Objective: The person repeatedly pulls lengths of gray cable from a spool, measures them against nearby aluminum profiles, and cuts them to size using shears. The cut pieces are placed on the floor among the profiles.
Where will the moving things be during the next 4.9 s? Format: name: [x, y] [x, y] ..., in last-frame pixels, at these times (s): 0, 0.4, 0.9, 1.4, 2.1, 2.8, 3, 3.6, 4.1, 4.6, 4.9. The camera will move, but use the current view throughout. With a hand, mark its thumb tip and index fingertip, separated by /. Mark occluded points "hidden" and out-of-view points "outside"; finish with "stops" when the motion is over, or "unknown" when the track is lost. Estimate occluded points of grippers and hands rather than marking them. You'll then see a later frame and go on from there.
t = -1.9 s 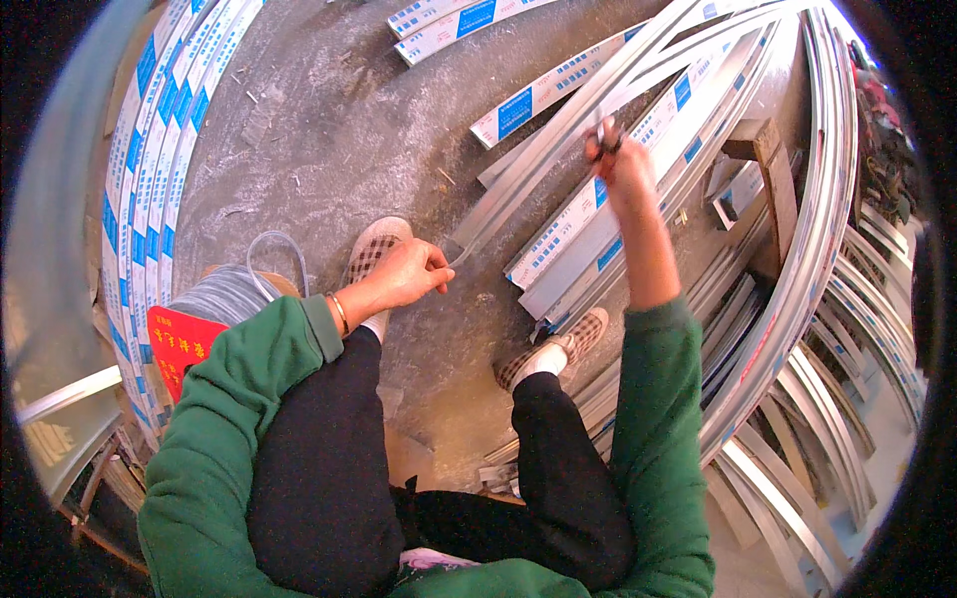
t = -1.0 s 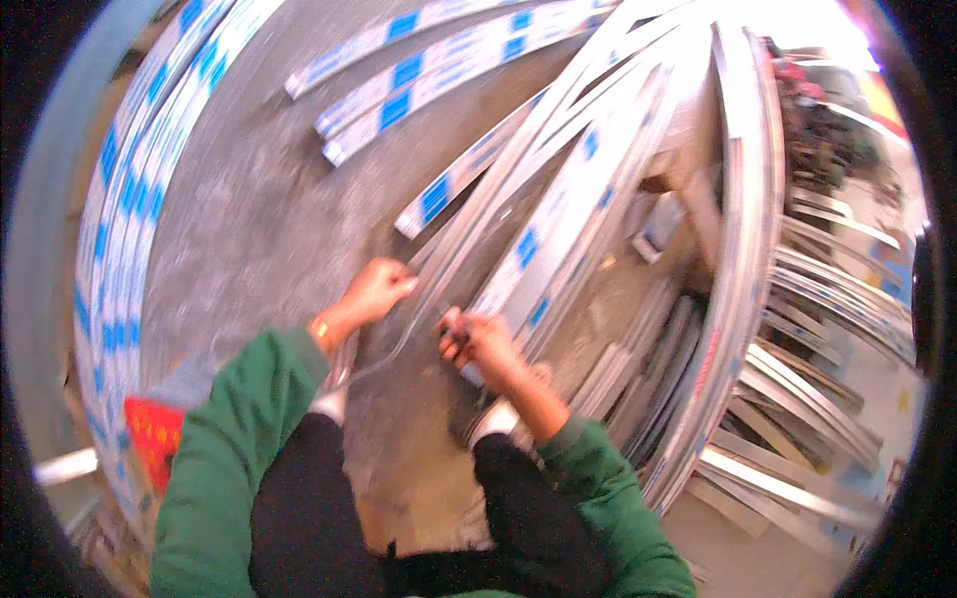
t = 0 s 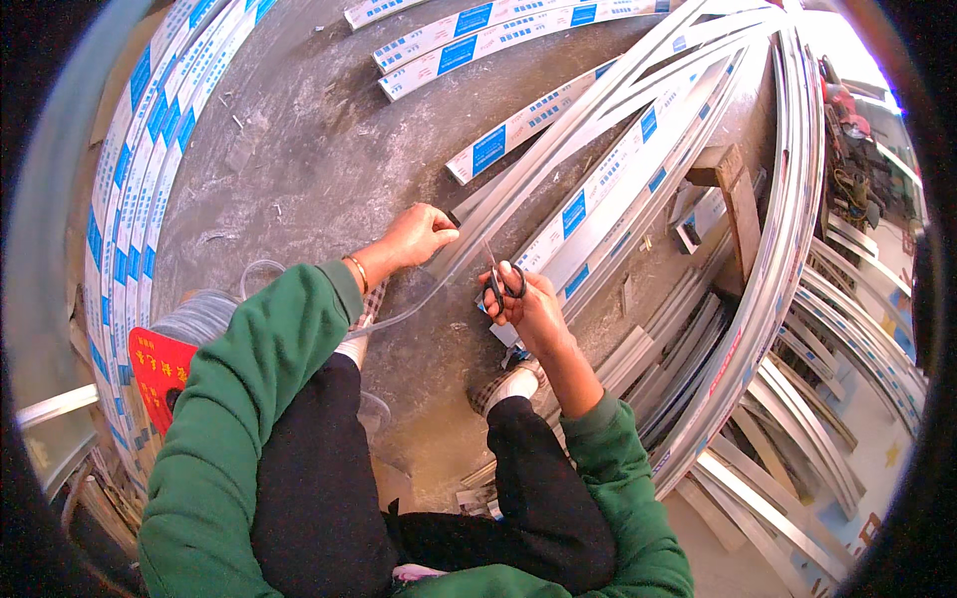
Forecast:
black-handled scissors: [498, 280] [499, 275] [596, 140] [503, 268] [584, 141] [523, 240] [519, 239] [589, 146] [607, 120] [494, 295] [478, 301]
gray cable strip: [407, 312] [407, 312] [407, 312] [407, 312] [407, 312] [407, 312] [407, 312] [407, 312] [407, 312] [407, 312] [438, 281]
left hand: [454, 237]/[451, 233] [453, 236]/[449, 234] [453, 235]/[449, 231] [454, 236]/[450, 233] [446, 239]/[442, 237] [452, 238]/[446, 235] [449, 238]/[444, 235] [448, 238]/[443, 235] [450, 238]/[446, 233] [423, 268]/[410, 273] [435, 288]/[433, 301]
right hand: [506, 265]/[486, 281] [507, 261]/[486, 279] [599, 122]/[583, 134] [512, 253]/[491, 270] [591, 124]/[572, 138] [535, 224]/[511, 237] [525, 221]/[508, 235] [593, 123]/[578, 137] [610, 99]/[598, 114] [497, 299]/[486, 305] [479, 305]/[470, 312]

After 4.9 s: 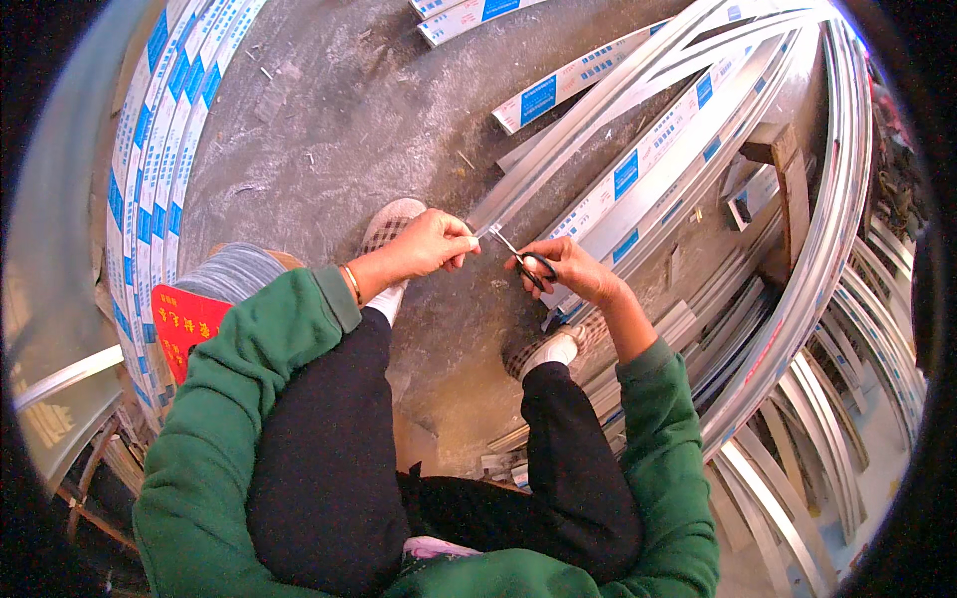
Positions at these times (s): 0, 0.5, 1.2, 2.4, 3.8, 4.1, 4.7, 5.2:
black-handled scissors: [522, 259] [508, 239] [538, 263] outside outside outside outside outside
gray cable strip: [480, 233] [483, 230] [314, 507] outside [283, 500] [292, 525] [363, 563] [324, 519]
red cable spool: [199, 309] [199, 309] [199, 309] [199, 309] [244, 342] [245, 365] [247, 378] [250, 360]
left hand: [476, 242]/[474, 256] [475, 238]/[473, 253] [434, 242]/[462, 251] [247, 456]/[259, 464] [249, 343]/[240, 341] [243, 360]/[232, 357] [272, 391]/[265, 375] [266, 341]/[261, 344]
right hand: [522, 262]/[512, 270] [521, 230]/[499, 254] [499, 312]/[494, 214] outside outside outside outside outside

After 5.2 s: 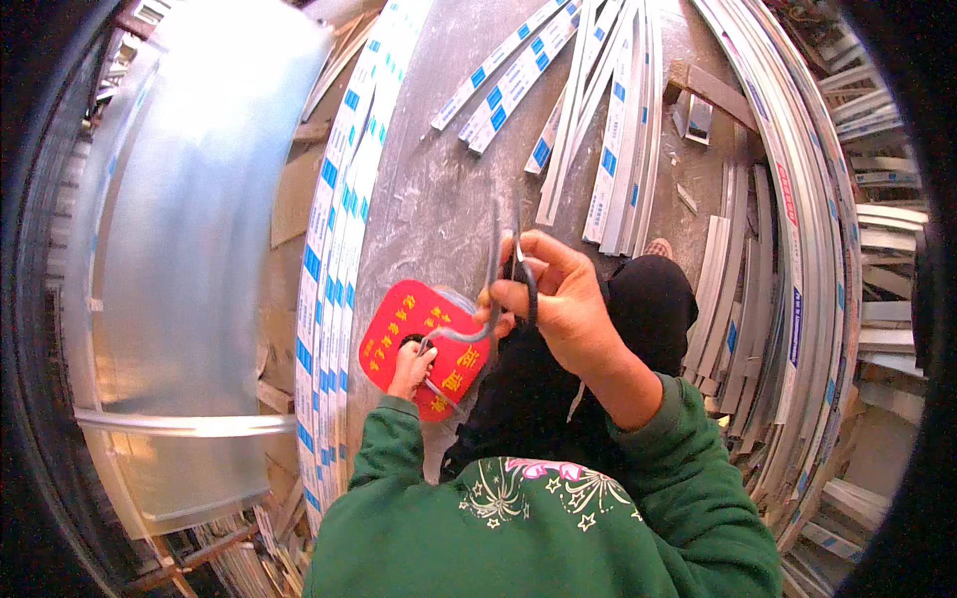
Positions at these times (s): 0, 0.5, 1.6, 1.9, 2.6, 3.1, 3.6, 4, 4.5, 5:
black-handled scissors: [519, 269] [523, 259] [712, 203] [766, 196] [784, 209] [775, 205] [777, 207] [701, 232] [696, 225] [616, 239]
gray cable strip: [481, 332] [456, 326] [467, 211] [529, 279] [656, 267] [568, 314] [582, 352] [547, 307] [577, 304] [540, 306]
red cable spool: [423, 347] [391, 322] stops
left hand: [433, 349]/[429, 354] [380, 318]/[383, 316] [232, 291]/[293, 253] [391, 435]/[379, 447] [90, 485]/[101, 333] [379, 494]/[366, 508] [335, 517]/[333, 518] [433, 410]/[434, 394] [415, 403]/[414, 404] [367, 267]/[381, 259]
right hand: [494, 289]/[493, 258] [497, 278]/[498, 255] [708, 204]/[703, 172] [765, 193]/[762, 167] [783, 201]/[781, 180] [775, 200]/[774, 176] [776, 203]/[772, 177] [700, 226]/[701, 190] [681, 220]/[689, 200] [587, 248]/[593, 223]

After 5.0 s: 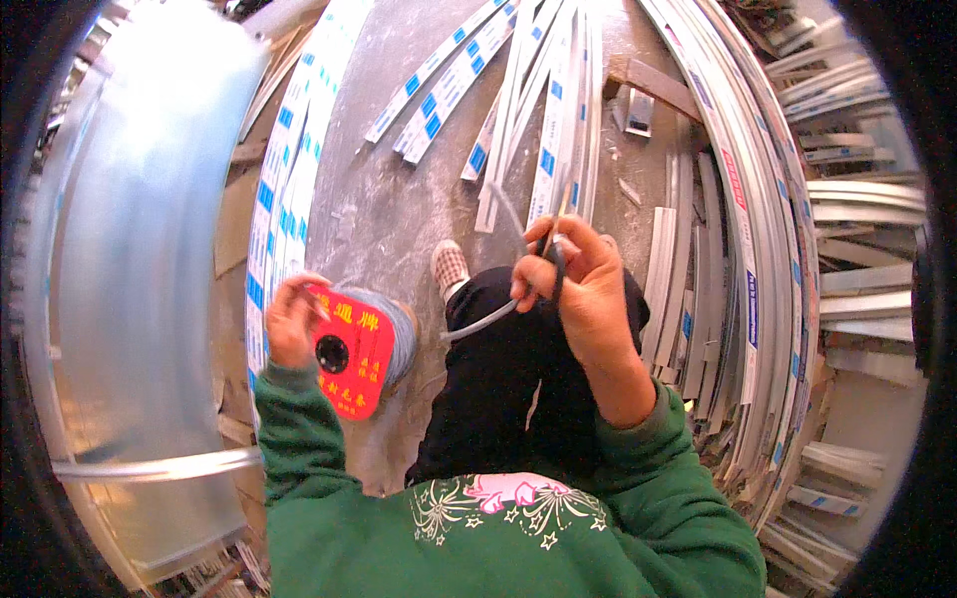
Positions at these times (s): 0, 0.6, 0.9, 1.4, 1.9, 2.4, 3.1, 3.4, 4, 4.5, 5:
black-handled scissors: [553, 251] [545, 265] [508, 272] [507, 284] [680, 118] [631, 171] [581, 197] stops
gray cable strip: [481, 323] [447, 342] [462, 339] [472, 354] [546, 188] [531, 211] [518, 206] stops
long silver aluminum profile: [505, 112] [505, 112] [505, 112] [505, 112] [505, 112] [505, 112] [505, 112] [505, 112] [505, 112] [485, 97] [480, 80]
aluminum profile with blue-white film: [450, 99] [450, 99] [450, 99] [450, 99] [450, 99] [450, 99] [458, 85] [462, 85] [466, 69] stops
left hand: [305, 296]/[318, 287] [354, 480]/[350, 480] [383, 350]/[393, 329] [455, 279]/[465, 265] [461, 279]/[465, 253] [407, 170]/[408, 173] [428, 154]/[417, 138] [435, 156]/[427, 144] [518, 163]/[498, 136] [481, 158]/[464, 146] [463, 176]/[450, 162]
right hand: [523, 264]/[528, 237] [522, 285]/[521, 256] [485, 286]/[488, 260] [485, 301]/[485, 271] [666, 115]/[668, 101] [617, 171]/[623, 164] [570, 200]/[570, 197] stops

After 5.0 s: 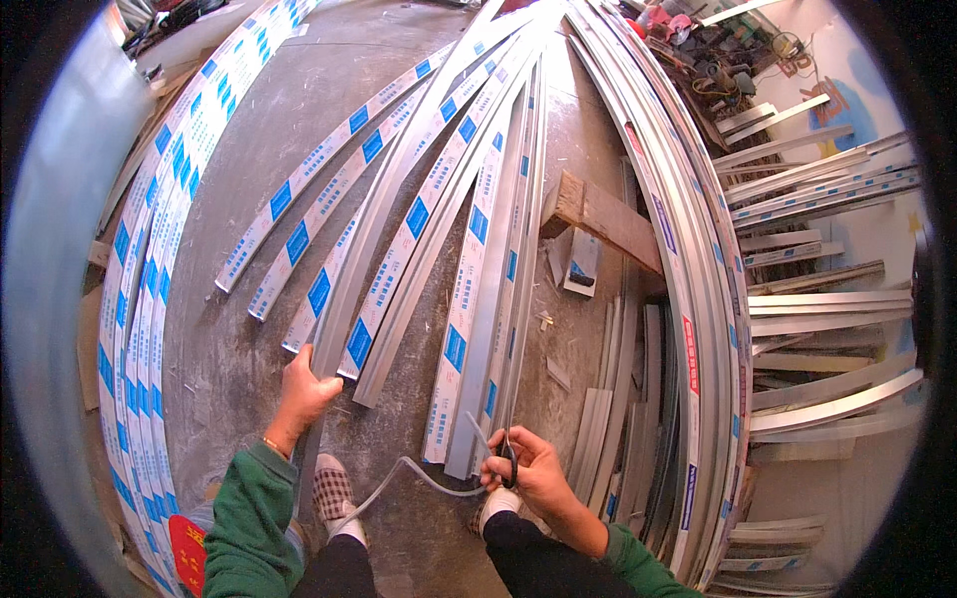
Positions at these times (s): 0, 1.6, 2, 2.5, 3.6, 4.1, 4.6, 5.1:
gray cable strip: [407, 460] [419, 468] [422, 470] [424, 472] [418, 471] stops
long silver aluminum profile: [369, 227] [452, 291] stops
aluminum profile with blue-white film: [338, 257] [353, 236] [350, 236] [354, 227] [357, 251] stops
aluminum profile with blue-white film: [329, 200] [329, 200] [329, 200] [329, 200] [329, 198] [339, 222] [349, 226] [339, 236]
left hand: [339, 379]/[320, 349] [337, 310]/[319, 278] [320, 319]/[308, 289] [304, 306]/[308, 315] [283, 303]/[270, 267] [291, 314]/[294, 293] [313, 307]/[303, 293] [278, 286]/[271, 264]

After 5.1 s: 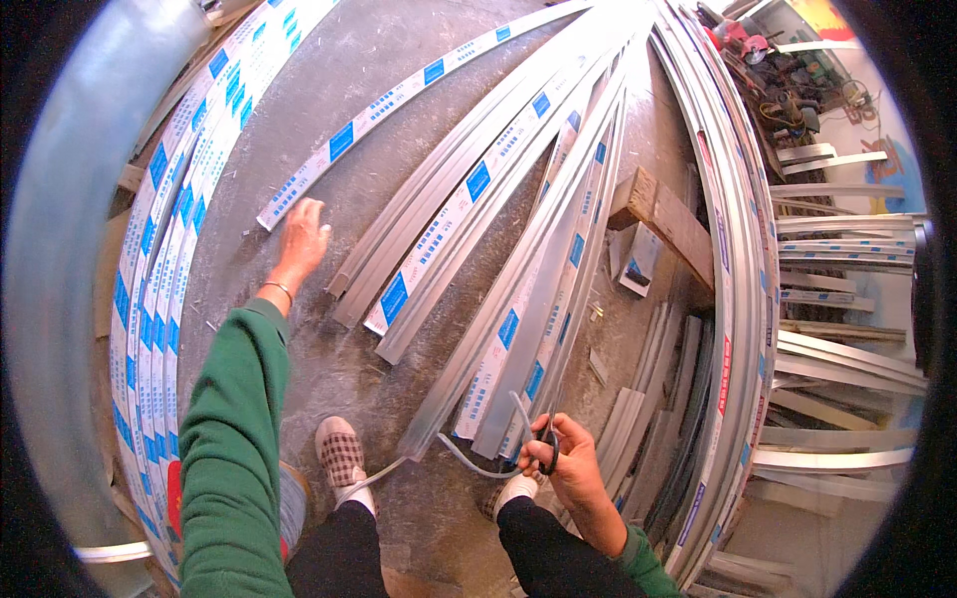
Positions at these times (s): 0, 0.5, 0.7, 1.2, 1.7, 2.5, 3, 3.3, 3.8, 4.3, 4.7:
black-handled scissors: [549, 440] [537, 428] [533, 422] [540, 431] [553, 442] [542, 442] [550, 441] [554, 439] [575, 432] [598, 427] [618, 436]
gray cable strip: [452, 447] [455, 441] [456, 438] [457, 444] [459, 454] [517, 405] [506, 466] [504, 464] [506, 460] [506, 446] [505, 455]
aluminum profile with blue-white film: [365, 120] [364, 122] [368, 125] [394, 158] [404, 158] stops
left hand: [326, 230]/[322, 206] [291, 214]/[281, 190] [293, 214]/[284, 195] [307, 236]/[309, 241] [377, 285]/[374, 278] [503, 501]/[512, 476] [492, 471]/[497, 468] [488, 465]/[490, 459] [486, 476]/[491, 454] [465, 450]/[456, 434] [448, 460]/[445, 438]
right hand: [530, 443]/[535, 428] [521, 436]/[521, 421] [517, 431]/[518, 417] [523, 440]/[525, 425] [533, 448]/[537, 431] [526, 447]/[528, 428] [532, 445]/[537, 429] [537, 440]/[542, 427] [565, 429]/[573, 414] [594, 424]/[600, 410] [614, 434]/[621, 420]

